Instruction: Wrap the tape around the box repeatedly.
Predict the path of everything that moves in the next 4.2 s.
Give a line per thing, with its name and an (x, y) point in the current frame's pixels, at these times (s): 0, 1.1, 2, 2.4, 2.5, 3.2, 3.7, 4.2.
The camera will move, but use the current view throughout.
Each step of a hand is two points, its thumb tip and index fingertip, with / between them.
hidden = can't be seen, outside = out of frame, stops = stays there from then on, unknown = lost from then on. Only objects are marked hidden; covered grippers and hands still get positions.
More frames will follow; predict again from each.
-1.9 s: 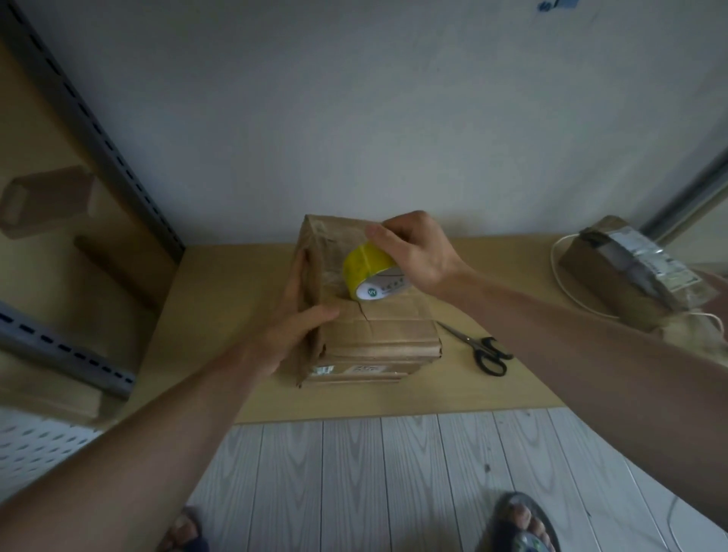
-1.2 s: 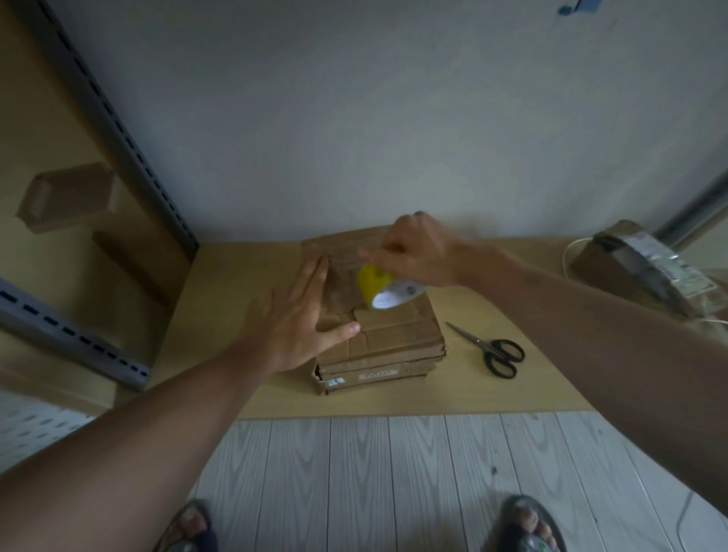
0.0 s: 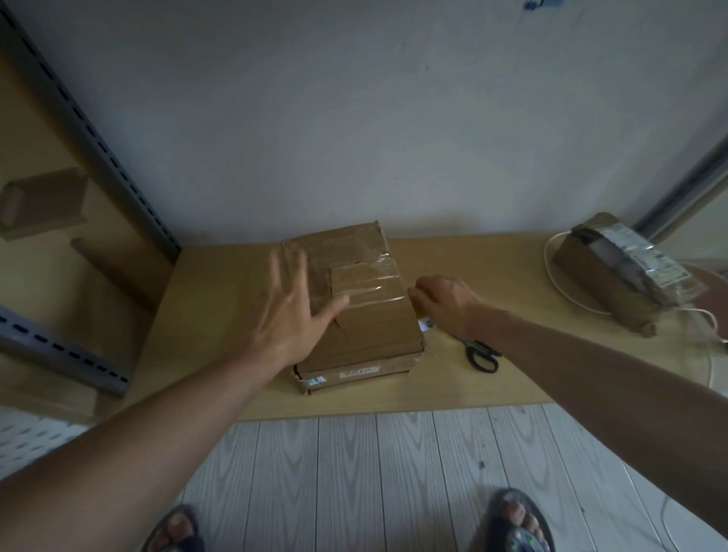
brown cardboard box: (355, 305) (345, 294) (329, 292) (328, 291) (329, 290) (353, 285) (362, 307) (361, 306)
yellow tape roll: (423, 316) (365, 256) (425, 275) (415, 285) (408, 297) (413, 281) (355, 283) (382, 279)
left hand: (339, 281)/(294, 258) (381, 302)/(361, 221) (338, 303)/(310, 227) (337, 303)/(312, 227) (338, 304)/(314, 229) (381, 289)/(335, 206) (336, 321)/(320, 257) (362, 327)/(322, 249)
right hand: (410, 287)/(423, 305) (345, 213)/(379, 237) (404, 255)/(443, 266) (401, 267)/(436, 280) (394, 277)/(430, 291) (418, 242)/(442, 274) (351, 241)/(382, 274) (364, 237)/(401, 265)

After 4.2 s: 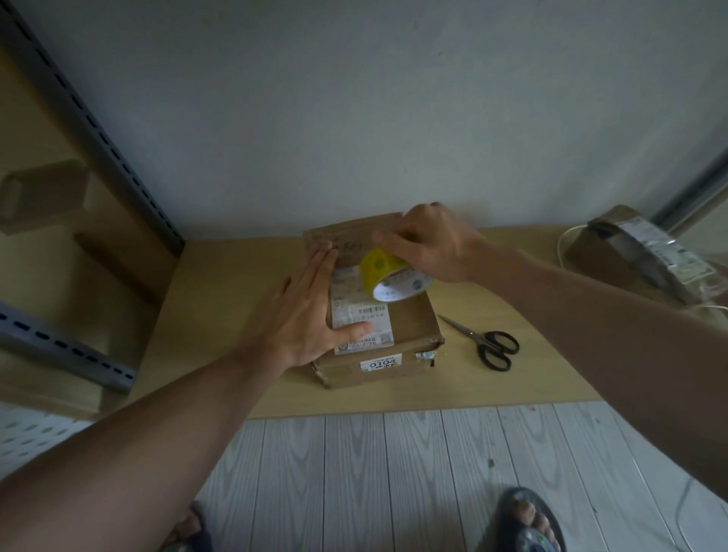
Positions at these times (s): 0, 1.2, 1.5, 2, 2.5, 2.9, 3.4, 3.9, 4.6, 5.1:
brown cardboard box: (371, 303) (375, 297) (372, 292) (349, 289) (329, 295) (331, 288) (331, 281) (337, 284) (341, 284) (331, 299)
yellow tape roll: (394, 275) (447, 306) (452, 296) (412, 267) (326, 247) (363, 242) (453, 270) (402, 314) (408, 272) (354, 272)
left hand: (372, 324)/(330, 244) (389, 310)/(357, 250) (467, 311)/(380, 251) (363, 287)/(325, 229) (343, 304)/(304, 208) (345, 304)/(299, 218) (334, 308)/(295, 227) (393, 267)/(329, 219) (338, 291)/(302, 210) (321, 327)/(282, 240)
right hand: (375, 231)/(414, 260) (432, 278)/(457, 303) (432, 276)/(455, 299) (399, 220)/(432, 253) (305, 194)/(340, 239) (329, 196)/(388, 218) (428, 241)/(471, 256) (385, 286)/(406, 303) (396, 229)/(431, 257) (343, 232)/(380, 261)

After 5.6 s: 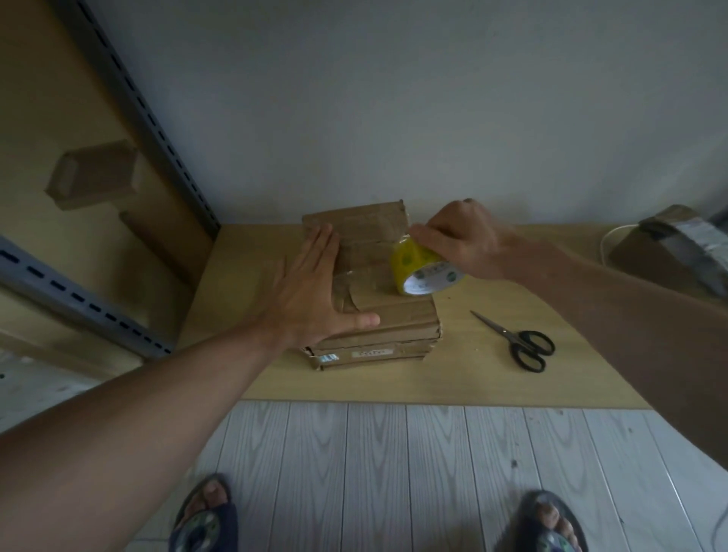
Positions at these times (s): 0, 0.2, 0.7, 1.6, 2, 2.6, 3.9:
brown cardboard box: (369, 287) (370, 286) (370, 285) (385, 277) (389, 281) (392, 275) (387, 273)
yellow tape roll: (425, 266) (446, 271) (466, 292) (479, 301) (470, 294) (448, 233) (452, 291)
left hand: (382, 317)/(333, 230) (382, 317)/(334, 231) (382, 314)/(339, 228) (464, 288)/(429, 240) (444, 244)/(381, 190) (385, 224)/(354, 183) (458, 281)/(384, 205)
right hand: (411, 224)/(456, 251) (428, 246)/(474, 263) (443, 274)/(484, 288) (468, 269)/(495, 295) (471, 261)/(472, 280) (442, 173)/(472, 217) (437, 267)/(468, 289)

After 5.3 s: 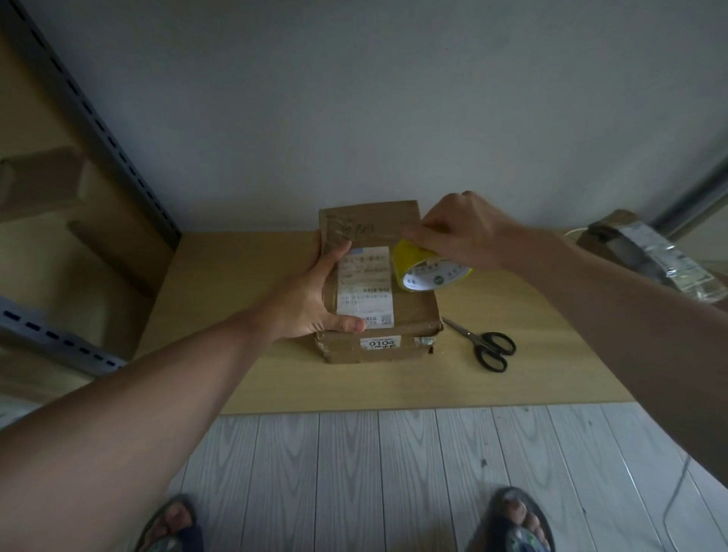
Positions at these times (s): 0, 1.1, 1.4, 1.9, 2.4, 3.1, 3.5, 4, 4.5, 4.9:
brown cardboard box: (377, 282) (389, 282) (374, 277) (369, 293) (378, 285) (387, 284) (398, 282) (349, 282) (364, 286) (373, 287)
yellow tape roll: (430, 264) (455, 287) (448, 269) (358, 253) (473, 262) (462, 314) (475, 316) (414, 289) (375, 294) (385, 294)
left hand: (367, 330)/(349, 240) (445, 233)/(367, 196) (425, 225)/(352, 189) (348, 228)/(351, 207) (348, 231)/(355, 203) (351, 233)/(356, 205) (486, 306)/(421, 227) (370, 291)/(334, 206) (370, 333)/(340, 250) (391, 337)/(343, 243)
right hand: (401, 224)/(434, 252) (463, 254)/(468, 279) (453, 223)/(462, 260) (348, 199)/(373, 247) (442, 222)/(487, 249) (446, 284)/(476, 311) (459, 280)/(482, 307) (416, 244)/(443, 273) (364, 248)/(395, 286) (361, 256)/(407, 289)

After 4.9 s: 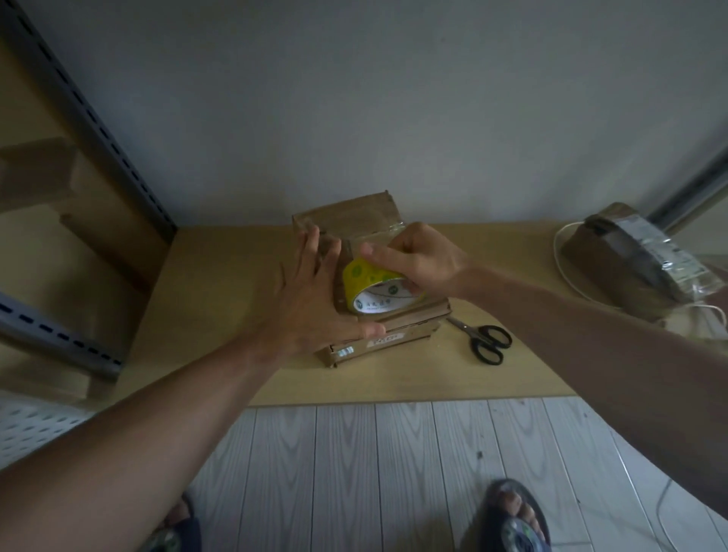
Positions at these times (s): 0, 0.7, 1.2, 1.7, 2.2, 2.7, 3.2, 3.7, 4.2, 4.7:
yellow tape roll: (381, 286) (488, 296) (486, 281) (483, 277) (465, 302) (449, 307) (426, 255) (392, 251) (478, 293) (444, 311)
left hand: (387, 330)/(339, 236) (374, 333)/(344, 233) (373, 332)/(342, 231) (374, 332)/(342, 232) (373, 330)/(342, 232) (320, 250)/(302, 253) (304, 270)/(298, 258) (324, 213)/(332, 196) (327, 221)/(335, 201) (328, 221)/(335, 204)
right hand: (357, 247)/(403, 281) (471, 271)/(517, 289) (475, 257)/(513, 277) (469, 261)/(509, 278) (454, 281)/(486, 302) (436, 282)/(471, 297) (415, 207)/(448, 239) (393, 204)/(410, 249) (452, 270)/(499, 285) (423, 291)/(457, 312)

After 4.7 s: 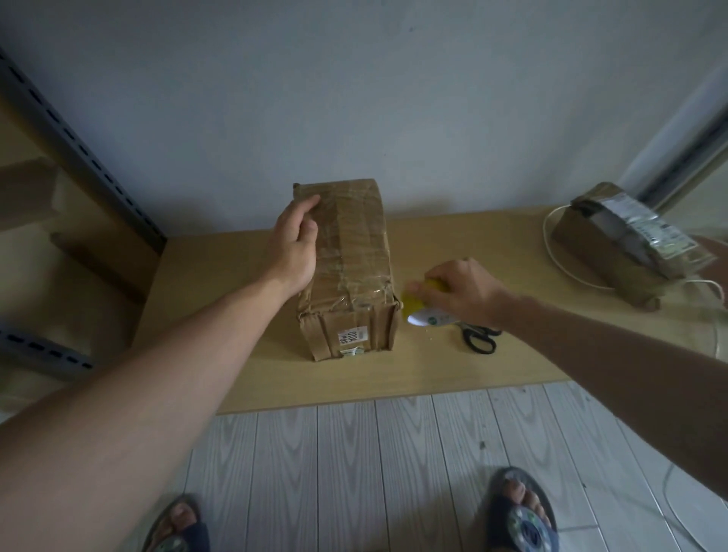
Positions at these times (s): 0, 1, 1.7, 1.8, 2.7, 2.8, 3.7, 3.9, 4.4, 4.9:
brown cardboard box: (346, 269) (340, 280) (344, 277) (344, 277) (345, 277) (346, 283) (346, 279) (346, 278) (352, 282) (346, 277)
yellow tape roll: (430, 304) (348, 274) (441, 289) (439, 287) (426, 306) (431, 305) (442, 303) (451, 298) (358, 269) (461, 292)
left hand: (309, 222)/(316, 204) (309, 251)/(314, 256) (305, 247)/(307, 243) (306, 246)/(308, 242) (332, 252)/(312, 215) (371, 277)/(359, 236) (416, 268)/(370, 221) (396, 263)/(352, 210) (327, 227)/(316, 232) (311, 230)/(319, 228)
right hand: (408, 285)/(443, 304) (339, 235)/(375, 270) (413, 279)/(457, 285) (415, 278)/(459, 285) (412, 290)/(446, 308) (414, 287)/(447, 307) (423, 282)/(450, 304) (427, 259)/(465, 284) (353, 227)/(387, 285) (410, 256)/(469, 270)

